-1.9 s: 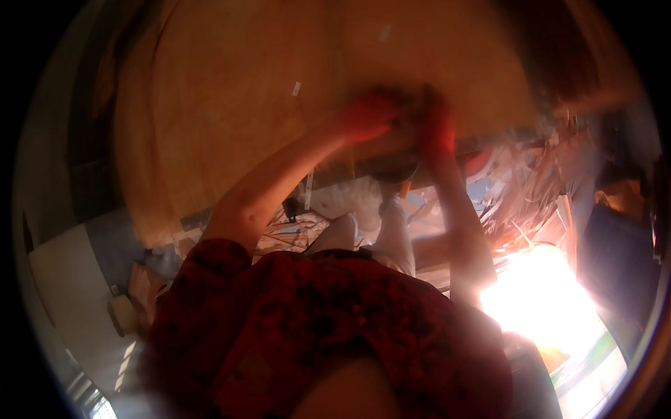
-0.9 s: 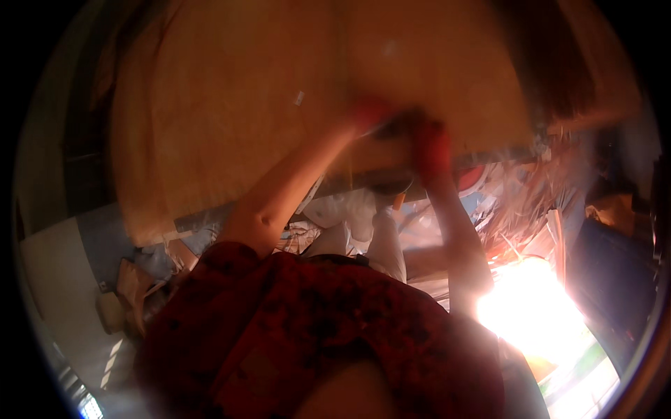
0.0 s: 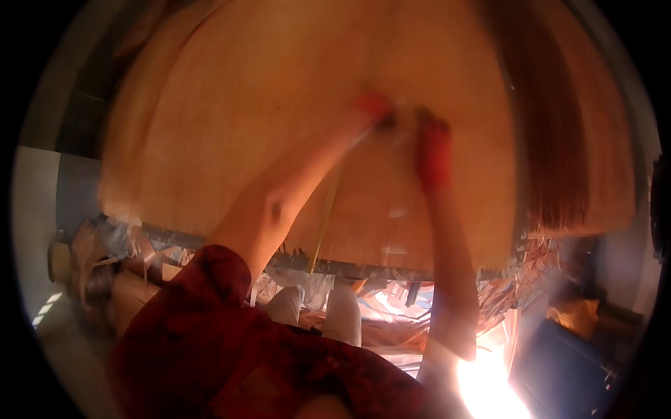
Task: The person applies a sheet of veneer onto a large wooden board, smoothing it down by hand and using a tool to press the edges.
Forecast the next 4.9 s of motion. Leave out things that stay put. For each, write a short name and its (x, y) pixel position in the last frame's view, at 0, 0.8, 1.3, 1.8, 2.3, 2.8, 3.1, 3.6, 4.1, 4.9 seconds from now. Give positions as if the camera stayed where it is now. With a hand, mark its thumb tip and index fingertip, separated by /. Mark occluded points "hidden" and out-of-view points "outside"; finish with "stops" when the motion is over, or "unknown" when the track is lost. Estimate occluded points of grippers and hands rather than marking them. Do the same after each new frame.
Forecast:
white paper tape strip: (384, 115) (397, 74) (388, 74) (383, 81) (337, 67) (404, 129) (400, 133) (355, 98) (170, 221) (252, 271)
left hand: (397, 108)/(394, 114) (404, 66)/(401, 71) (400, 60)/(399, 70) (396, 73)/(393, 80) (364, 51)/(361, 55) (417, 128)/(410, 128) (416, 130)/(412, 126) (372, 87)/(373, 91) (170, 216)/(176, 218) (244, 276)/(252, 273)
right hand: (420, 130)/(416, 110) (400, 125)/(393, 109) (410, 70)/(400, 56) (414, 75)/(402, 64) (435, 87)/(442, 62) (439, 135)/(442, 114) (415, 141)/(424, 120) (422, 140)/(429, 120) (371, 205)/(377, 183) (384, 312)/(391, 299)

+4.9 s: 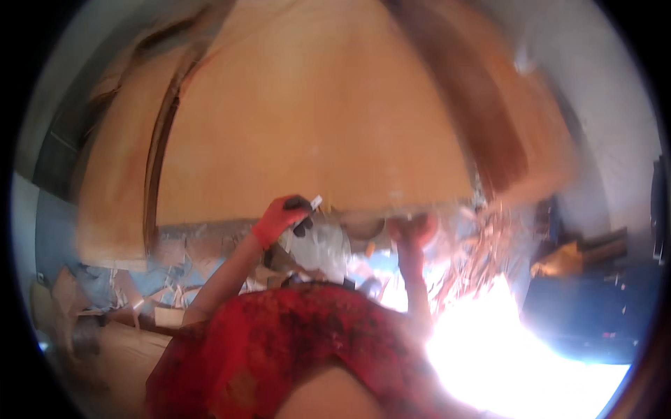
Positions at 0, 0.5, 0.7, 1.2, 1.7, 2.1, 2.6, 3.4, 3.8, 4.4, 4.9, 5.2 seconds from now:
white paper tape strip: (311, 206) (302, 208) (277, 203) (265, 201) (276, 199) (277, 202) (288, 200) (243, 266) (191, 298) (134, 278) (122, 207) (114, 170)
left hand: (307, 210)/(310, 211) (301, 213)/(300, 211) (273, 196)/(274, 197) (264, 200)/(261, 201) (276, 197)/(275, 198) (276, 197)/(275, 198) (285, 194)/(285, 195) (227, 270)/(227, 266) (193, 300)/(197, 297) (133, 281)/(136, 280) (119, 212)/(121, 211) (111, 172)/(112, 173)
right hand: (404, 242)/(406, 231) (470, 212)/(469, 203) (450, 175)/(456, 162) (424, 165)/(431, 152) (432, 166)/(438, 153) (435, 166)/(441, 153) (439, 164)/(445, 152) (442, 163)/(447, 151) (400, 170)/(404, 154) (270, 217)/(274, 190) (278, 229)/(289, 210) (278, 218)/(294, 215)

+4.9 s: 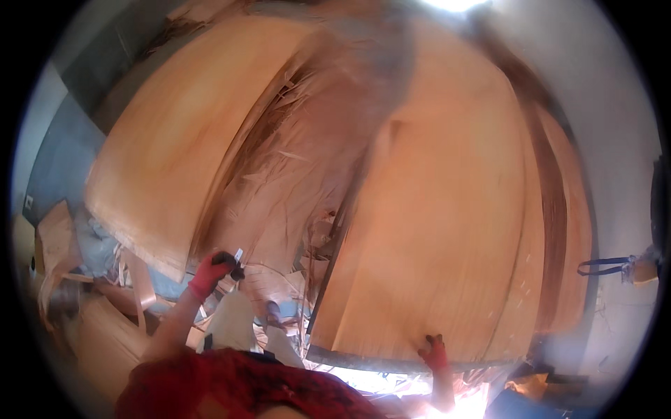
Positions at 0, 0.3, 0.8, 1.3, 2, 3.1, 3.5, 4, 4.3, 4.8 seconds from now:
white paper tape strip: (236, 260) (224, 178) (248, 88) (298, 40) (366, 26) (412, 37) (404, 39) stops
large light wood veneer sheet: (446, 194) (446, 194) (446, 194) (446, 194) (446, 194) (439, 119) (423, 101) (420, 106) (423, 110) (434, 110)
left hand: (229, 266)/(232, 266) (217, 179)/(218, 181) (245, 86)/(247, 88) (297, 38)/(296, 40) (365, 24)/(365, 27) (410, 34)/(413, 37) (405, 36)/(405, 39) stops
right hand: (418, 351)/(429, 336) (419, 340)/(426, 338) (437, 179)/(450, 179) (442, 100)/(455, 105) (431, 77)/(438, 78) (408, 55)/(414, 53) (398, 51)/(404, 52) (414, 70)/(424, 71) (411, 74)/(423, 74) (411, 78)/(422, 79)

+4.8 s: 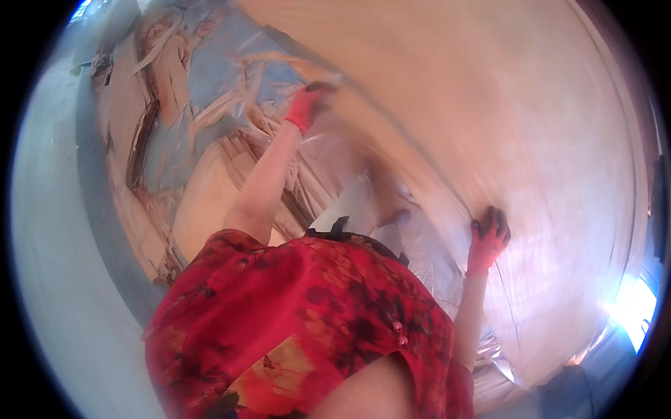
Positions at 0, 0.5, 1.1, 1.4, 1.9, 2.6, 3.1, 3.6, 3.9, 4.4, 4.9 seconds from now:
white paper tape strip: (333, 84) (341, 76) (317, 69) (300, 60) (309, 152) (455, 246) (452, 225) (455, 234) (453, 232) (450, 226) (403, 190)
large light wood veneer sheet: (482, 100) (494, 132) (502, 164) (495, 157) (526, 194) (559, 264) (543, 280) (532, 283) (519, 246) (527, 276) (530, 274)
left hand: (323, 86)/(328, 83) (331, 78)/(336, 75) (309, 73)/(315, 68) (290, 72)/(299, 68) (290, 168)/(293, 160) (448, 247)/(448, 238) (450, 231)/(446, 226) (453, 238)/(447, 233) (450, 235)/(445, 233) (447, 230)/(442, 226) (400, 201)/(404, 187)
right hand: (476, 221)/(493, 206) (466, 215)/(491, 197) (455, 218)/(482, 198) (476, 249)/(504, 234) (477, 240)/(504, 227) (523, 332)/(536, 334) (520, 354)/(531, 358) (518, 356)/(530, 357) (517, 357)/(535, 358) (511, 336)/(531, 334) (509, 331)/(527, 326)

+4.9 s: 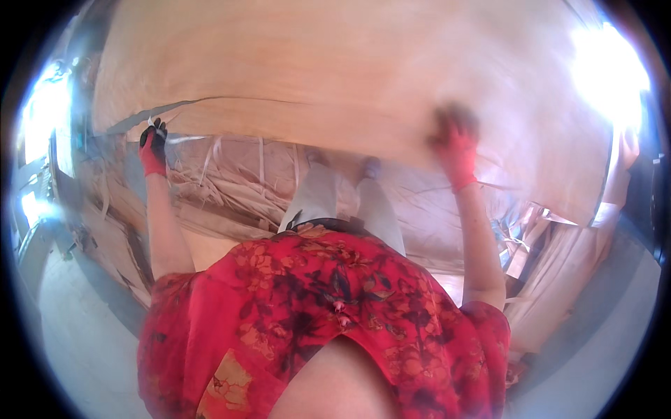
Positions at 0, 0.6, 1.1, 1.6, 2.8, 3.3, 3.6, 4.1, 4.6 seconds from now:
white paper tape strip: (153, 125) (425, 138) (437, 124) hidden (418, 140) (412, 134) (407, 137) (240, 120) (239, 113)
large light wood veneer sheet: (367, 63) (392, 63) (391, 65) (391, 65) (391, 65) (391, 65) (391, 65) (338, 35) (332, 38)
left hand: (153, 130)/(157, 123) (433, 129)/(431, 133) (435, 125)/(433, 132) (426, 126)/(423, 132) (425, 122)/(423, 130) (413, 139)/(411, 139) (396, 145)/(395, 144) (239, 130)/(233, 124) (238, 123)/(233, 113)
right hand: (430, 139)/(439, 110) (434, 138)/(453, 106) (436, 137)/(460, 108) (436, 137)/(441, 113) (435, 137)/(449, 111) (437, 139)/(424, 123) (439, 142)/(422, 130) (447, 145)/(429, 130) (408, 138)/(396, 119)

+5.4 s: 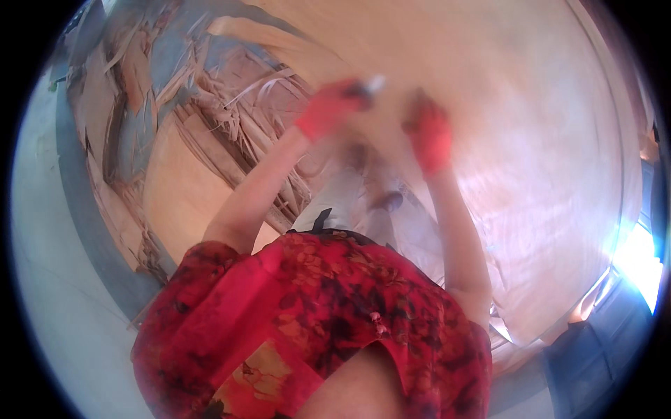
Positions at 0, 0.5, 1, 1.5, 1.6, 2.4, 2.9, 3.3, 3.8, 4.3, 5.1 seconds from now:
white paper tape strip: (373, 85) (391, 105) (359, 89) (224, 60) (222, 51) (231, 11) (234, 10) (231, 7) (200, 21) (273, 6) (262, 28)
large light wood veneer sheet: (488, 100) (488, 100) (488, 100) (488, 100) outside outside outside outside outside stops
left hand: (364, 98)/(366, 95) (390, 111)/(387, 117) (349, 95)/(347, 94) (216, 51)/(222, 49) (216, 41)/(220, 40) (230, 19)/(233, 15) (232, 15)/(235, 14) (228, 11)/(233, 12) (202, 25)/(205, 23) (268, 10)/(273, 14) (252, 35)/(253, 34)
right hand: (410, 127)/(419, 93) (409, 123)/(402, 99) (414, 133)/(402, 114) (409, 126)/(397, 107) (412, 129)/(400, 110) (371, 69)/(379, 61) (286, 28)/(284, 3) (286, 27)/(286, 3) (286, 29)/(288, 1) (285, 27)/outside (279, 22)/(270, 17)

